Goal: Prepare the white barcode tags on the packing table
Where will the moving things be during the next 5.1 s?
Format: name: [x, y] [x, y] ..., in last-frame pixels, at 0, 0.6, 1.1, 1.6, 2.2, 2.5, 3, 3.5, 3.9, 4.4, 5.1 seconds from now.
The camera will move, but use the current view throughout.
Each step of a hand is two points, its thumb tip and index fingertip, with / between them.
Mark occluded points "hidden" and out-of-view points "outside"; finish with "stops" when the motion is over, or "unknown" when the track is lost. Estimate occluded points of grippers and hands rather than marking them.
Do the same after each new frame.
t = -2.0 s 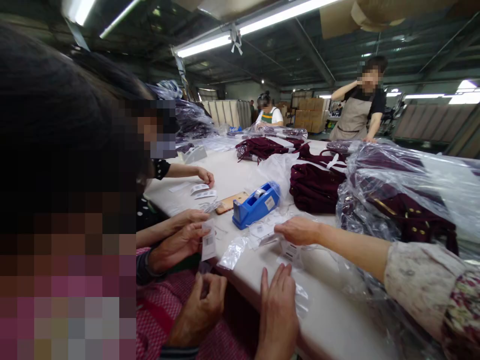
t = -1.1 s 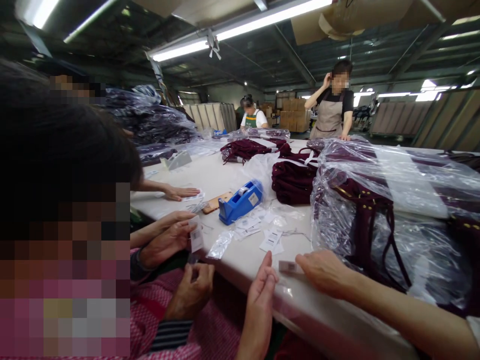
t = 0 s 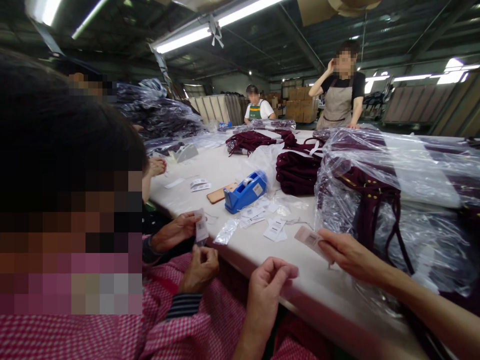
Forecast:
white barcode tag with string: [312, 241] [350, 286] [334, 298] [336, 296] [336, 288] [331, 287] [330, 287] [334, 286] [339, 290] [341, 312] [302, 297]
small clear plastic sleeve: hidden [314, 318] [320, 324] [321, 326] [316, 319] [311, 318] [309, 315] [315, 313] [322, 324] [331, 340] [300, 321]
left hand: [289, 266]/[292, 272] [320, 312]/[312, 295] [329, 315]/[314, 307] [320, 308]/[312, 305] [314, 292]/[316, 295] [311, 289]/[313, 290] [309, 289]/[310, 285] [317, 292]/[316, 291] [321, 296]/[323, 293] [335, 307]/[333, 302] [298, 292]/[295, 289]
right hand: [318, 246]/[321, 255] [371, 292]/[360, 298] [360, 303]/[350, 309] [357, 299]/[336, 298] [356, 283]/[325, 276] [349, 282]/[324, 278] [347, 282]/[326, 283] [352, 282]/[331, 283] [358, 283]/[335, 285] [348, 301]/[330, 290] [311, 275]/[309, 283]

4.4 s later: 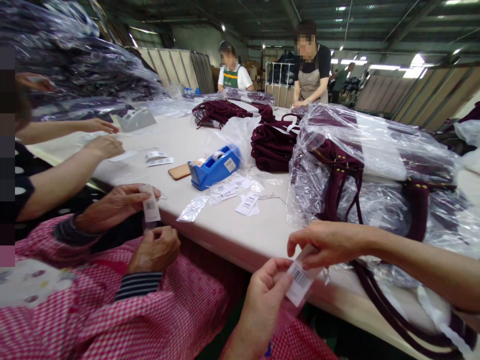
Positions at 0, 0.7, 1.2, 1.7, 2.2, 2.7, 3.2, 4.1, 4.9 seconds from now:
white barcode tag with string: [301, 277] [265, 269] [256, 293] [194, 229] [205, 213] [200, 219] stops
small clear plastic sleeve: [291, 302] [260, 292] [255, 300] [191, 237] [205, 216] [199, 220] stops
white barcode tag with string: [247, 203] [247, 203] [247, 203] [247, 203] [247, 203] [241, 208] [244, 204] [240, 212] [240, 214]
left hand: [297, 273]/[296, 269] [263, 265]/[260, 263] [259, 268]/[252, 261] unknown
right hand: [308, 267]/[293, 259] [277, 248]/[275, 255] [267, 267]/[270, 277] [205, 213]/[207, 220] [234, 181]/[236, 185] [253, 201]/[248, 202] [258, 197]/[259, 193] [248, 212]/[240, 203] [249, 203]/[243, 202]

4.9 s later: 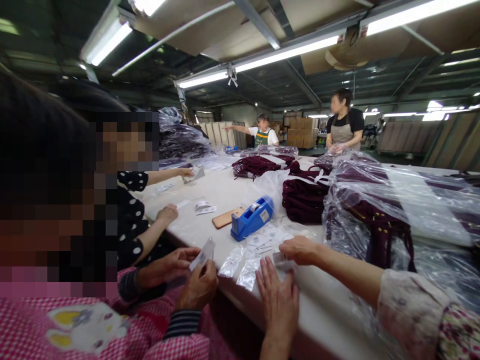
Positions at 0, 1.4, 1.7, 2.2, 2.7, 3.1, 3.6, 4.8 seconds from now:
white barcode tag with string: [283, 264] [311, 291] [320, 276] [334, 250] [338, 246] [361, 228] [351, 235] [351, 308]
small clear plastic sleeve: hidden hidden hidden hidden hidden [303, 241] hidden [326, 323]
left hand: [295, 283]/[293, 269] [300, 293]/[305, 284] [304, 291]/[311, 288] [298, 233]/[297, 233] [312, 227]/[308, 226] [295, 230]/[302, 232] [311, 237]/[314, 233] [325, 300]/[331, 292]
right hand: [292, 254]/[287, 251] [326, 289]/[321, 299] [316, 292]/[308, 290] [335, 251]/[331, 262] [340, 250]/[331, 259] [354, 236]/[348, 236] [348, 238]/[340, 240] [344, 302]/[324, 291]

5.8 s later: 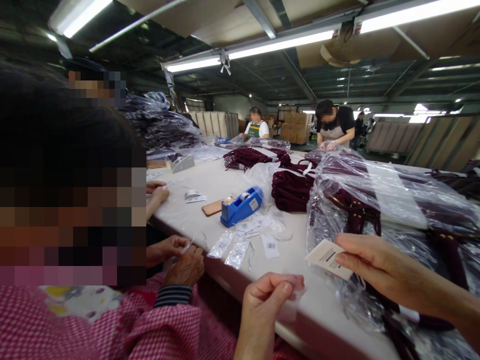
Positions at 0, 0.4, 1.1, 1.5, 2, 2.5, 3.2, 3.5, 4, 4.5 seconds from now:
white barcode tag with string: [331, 258] [330, 266] [322, 263] [319, 266] [316, 266] [315, 269] [320, 266] stops
small clear plastic sleeve: [291, 304] [294, 301] [294, 295] [295, 294] [298, 295] [300, 300] [301, 305] [303, 310] [301, 308] [302, 303]
left hand: [292, 282]/[296, 293] [291, 285]/[296, 286] [290, 280]/[294, 278] [292, 282]/[295, 280] [295, 283]/[298, 282] [297, 282]/[300, 280] [298, 278]/[300, 277] [303, 281]/[301, 281] [300, 278]/[302, 279] [301, 277]/[303, 279]
right hand: [336, 259]/[352, 276] [339, 265]/[338, 276] [332, 263]/[326, 271] [333, 264]/[327, 276] [329, 262]/[322, 272] [330, 260]/[327, 273] [332, 260]/[317, 265] [330, 259]/[317, 263] [331, 260]/[315, 266] [327, 259]/[316, 268]

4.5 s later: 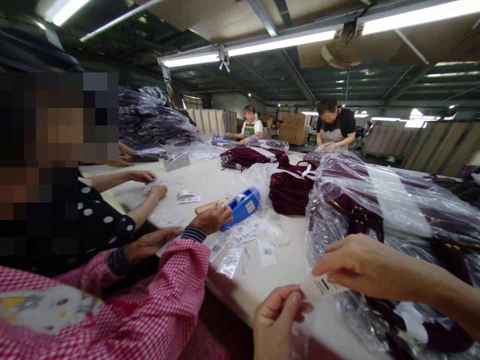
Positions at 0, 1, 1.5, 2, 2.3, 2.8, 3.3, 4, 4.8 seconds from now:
white barcode tag with string: [323, 286] [311, 304] [308, 315] [307, 316] [306, 325] [262, 299] [234, 256] [238, 252] hidden
small clear plastic sleeve: [303, 325] [306, 329] [306, 330] [306, 325] [304, 332] [262, 307] [233, 259] [239, 256] hidden
left hand: [302, 294]/[304, 296] [308, 297]/[307, 297] [309, 296]/[308, 297] [310, 299]/[309, 298] [304, 294]/[306, 296] [251, 281]/[243, 268] [241, 271]/[248, 269] [238, 265]/[244, 261] [236, 264]/[243, 259]
right hand: [332, 274]/[319, 284] [322, 287]/[325, 291] [324, 293]/[325, 307] [316, 287]/[320, 300] [321, 302]/[315, 307] [271, 270]/[271, 274] [259, 225]/[260, 230] [273, 239]/[268, 239] [280, 242]/[281, 239]

